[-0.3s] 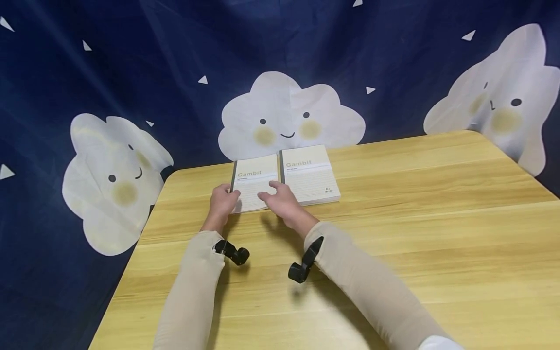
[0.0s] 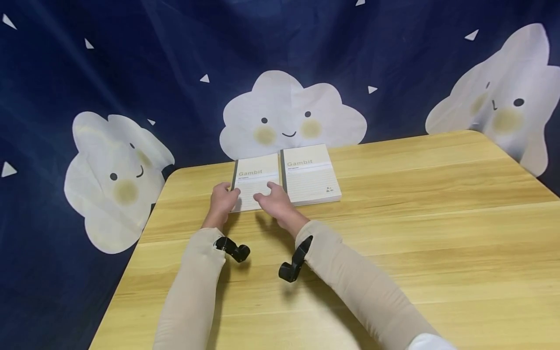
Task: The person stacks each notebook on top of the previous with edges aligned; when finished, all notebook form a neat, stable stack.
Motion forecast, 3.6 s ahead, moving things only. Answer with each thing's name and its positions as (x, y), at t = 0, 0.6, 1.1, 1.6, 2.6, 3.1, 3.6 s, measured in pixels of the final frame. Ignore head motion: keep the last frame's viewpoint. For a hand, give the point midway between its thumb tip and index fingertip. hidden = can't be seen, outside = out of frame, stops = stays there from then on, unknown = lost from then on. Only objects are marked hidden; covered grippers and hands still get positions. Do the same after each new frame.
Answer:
cream Gambol notebook: (256, 181) (250, 183) (245, 187) (249, 180) (303, 173) (308, 173) (309, 173)
left hand: (230, 186) (218, 189) (217, 195) (223, 189) (275, 180) (280, 182) (282, 183)
right hand: (259, 188) (262, 191) (261, 191) (271, 184) (329, 179) (335, 183) (336, 183)

